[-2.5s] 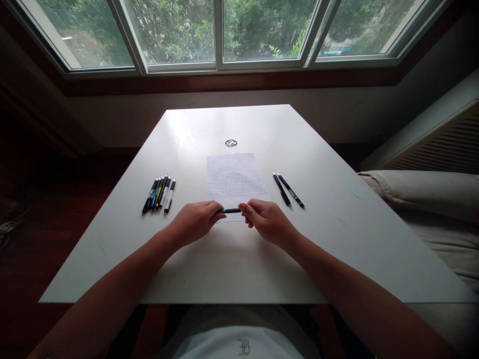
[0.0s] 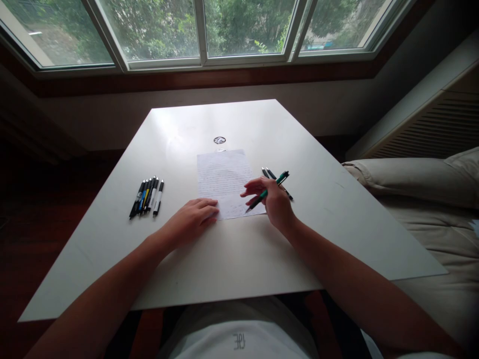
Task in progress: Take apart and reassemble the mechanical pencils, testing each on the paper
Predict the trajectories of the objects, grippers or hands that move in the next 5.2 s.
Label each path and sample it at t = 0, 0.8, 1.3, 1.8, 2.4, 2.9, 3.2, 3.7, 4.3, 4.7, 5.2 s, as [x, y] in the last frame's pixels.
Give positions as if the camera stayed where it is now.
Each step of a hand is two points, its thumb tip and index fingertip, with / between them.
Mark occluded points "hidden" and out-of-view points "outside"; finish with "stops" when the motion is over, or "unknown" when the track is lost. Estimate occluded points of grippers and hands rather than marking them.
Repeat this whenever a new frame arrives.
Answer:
green pen with black grip: [267, 191] [238, 204] [240, 203] [241, 202] [239, 190] [235, 191] [242, 187] [283, 172] [279, 177] [281, 179] [284, 183]
left hand: [215, 219]/[220, 214] [214, 219]/[219, 214] [214, 219]/[219, 214] [215, 220]/[219, 214] [215, 220]/[219, 215] [215, 220]/[219, 214] [215, 220]/[220, 215] [214, 220]/[219, 215] [174, 195]/[170, 189] [167, 193]/[165, 187] [164, 194]/[161, 188]
right hand: [263, 173]/[250, 189] [227, 214]/[224, 214] [228, 213]/[225, 214] [236, 200]/[230, 189] [237, 194]/[230, 187] [235, 197]/[226, 192] [242, 190]/[235, 185] [280, 173]/[281, 168] [279, 176]/[280, 172] [258, 179]/[254, 177] [248, 186]/[244, 185]

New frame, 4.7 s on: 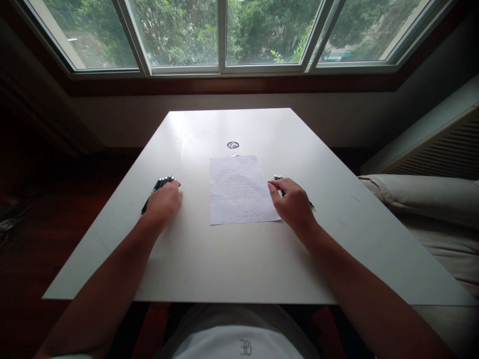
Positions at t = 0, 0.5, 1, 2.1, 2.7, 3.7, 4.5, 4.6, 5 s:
white pen with black grip: [175, 193] [177, 191] [223, 202] [246, 210] [247, 210] [250, 208] [256, 204] [265, 200] [272, 198]
left hand: [181, 192]/[180, 186] [179, 193]/[176, 187] [225, 204]/[220, 195] [224, 210]/[219, 219] [227, 214]/[226, 208] [222, 208]/[223, 208] [217, 201]/[218, 202] [213, 197]/[213, 198] [221, 206]/[221, 208]
right hand: [273, 186]/[268, 184] [262, 192]/[258, 191] [238, 217]/[233, 203] [249, 214]/[245, 212] [248, 215]/[246, 212] [252, 214]/[249, 209] [257, 209]/[255, 206] [262, 205]/[263, 203] [260, 202]/[263, 207]

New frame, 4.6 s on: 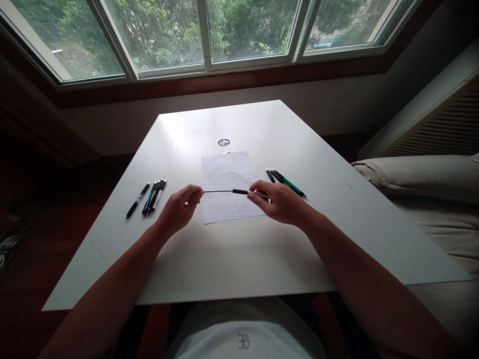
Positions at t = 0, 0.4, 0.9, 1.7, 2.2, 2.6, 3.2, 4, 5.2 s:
white pen with black grip: [251, 193] [257, 192] [242, 217] [255, 211] [265, 220] [266, 221] [245, 217] [208, 201] [218, 213]
thin pen refill: [218, 191] [225, 202] [232, 212] [242, 228] [242, 228] [242, 228] [242, 228] [241, 223] [240, 195]
left hand: [202, 196]/[203, 197] [211, 204]/[212, 206] [211, 217]/[212, 220] [211, 222]/[216, 219] [212, 224]/[216, 218] [211, 214]/[216, 210] [216, 219]/[218, 214] [211, 206]/[210, 207] [217, 219]/[216, 218]
right hand: [250, 199]/[252, 197] [248, 197]/[252, 201] [240, 223]/[251, 226] [251, 213]/[262, 218] [259, 220]/[266, 218] [254, 215]/[264, 215] [241, 209]/[244, 214] [250, 226]/[246, 228] [256, 186]/[262, 183]

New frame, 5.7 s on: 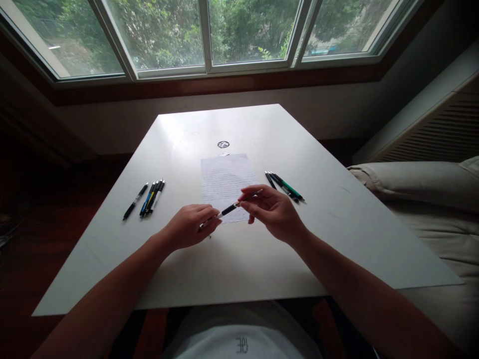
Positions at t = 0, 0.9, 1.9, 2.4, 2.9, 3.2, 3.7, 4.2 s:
white pen with black grip: [219, 215] [211, 204] [219, 215] [207, 200] [203, 198] [206, 200] [215, 208] [213, 207]
small metal spring: [210, 235] hidden [239, 200] hidden hidden hidden hidden hidden
silver pen tip cone: [208, 222] [208, 222] [208, 222] [208, 222] [217, 214] [223, 209] [235, 190] [232, 193]
left hand: [218, 222]/[217, 221] [212, 212]/[211, 213] [218, 222]/[220, 219] [209, 207]/[211, 204] [205, 204]/[207, 199] [208, 207]/[211, 202] [215, 215]/[216, 212] [214, 213]/[216, 210]
right hand: [245, 205]/[243, 191] [226, 236]/[214, 234] [247, 204]/[245, 196] [229, 213]/[226, 202] [207, 220]/[210, 223] [223, 208]/[223, 211] [239, 191]/[239, 190] [235, 196]/[232, 192]

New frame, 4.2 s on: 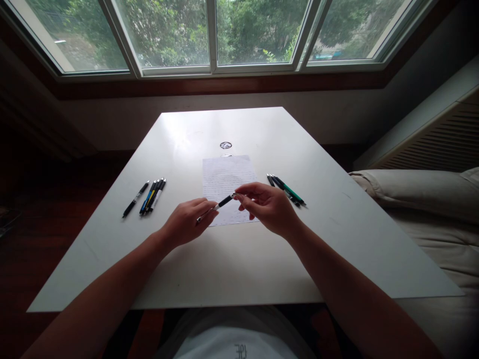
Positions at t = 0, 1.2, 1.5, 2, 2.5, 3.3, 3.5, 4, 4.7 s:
white pen with black grip: [215, 208] [215, 207] [214, 208] [215, 208] [213, 205] [218, 197] [220, 198] [218, 195] [220, 200]
left hand: [215, 214]/[218, 211] [212, 213]/[218, 207] [212, 214]/[217, 208] [211, 213]/[217, 208] [212, 210]/[215, 206] [207, 203]/[212, 199] [206, 201]/[209, 203] [206, 199]/[207, 198] [206, 206]/[212, 200]
right hand: [238, 199]/[235, 194] [236, 203]/[233, 197] [235, 206]/[231, 201] [235, 207]/[231, 205] [232, 203]/[234, 203] [240, 197]/[235, 192] [240, 194]/[238, 197] [238, 193]/[238, 197] [230, 205]/[232, 199]

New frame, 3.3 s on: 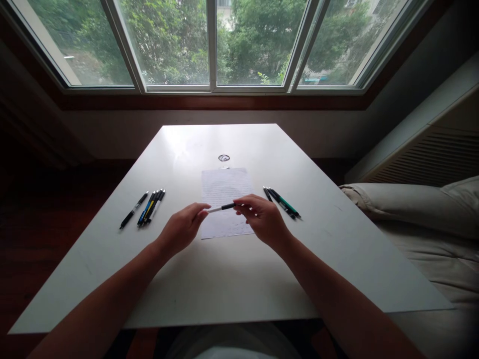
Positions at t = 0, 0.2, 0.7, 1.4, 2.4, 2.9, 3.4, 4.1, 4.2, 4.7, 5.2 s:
white pen with black grip: [218, 209] [219, 210] [217, 207] [219, 212] [274, 201] [242, 221] stops
left hand: [207, 215]/[211, 211] [206, 213]/[208, 215] [206, 211]/[206, 210] [206, 217]/[212, 212] [211, 233]/[218, 220] [215, 231]/[221, 224] [216, 239]/[223, 237] [216, 239]/[222, 237] [216, 239]/[222, 237] [216, 238]/[223, 236] [219, 238]/[224, 230]
right hand: [239, 209]/[234, 205] [238, 207]/[236, 209] [237, 206]/[236, 209] [229, 217]/[230, 211] [275, 179]/[258, 193] [228, 218]/[227, 212] [228, 226]/[225, 226] [227, 226]/[224, 226] [227, 225]/[224, 226] [228, 225]/[225, 226] [229, 215]/[227, 209]

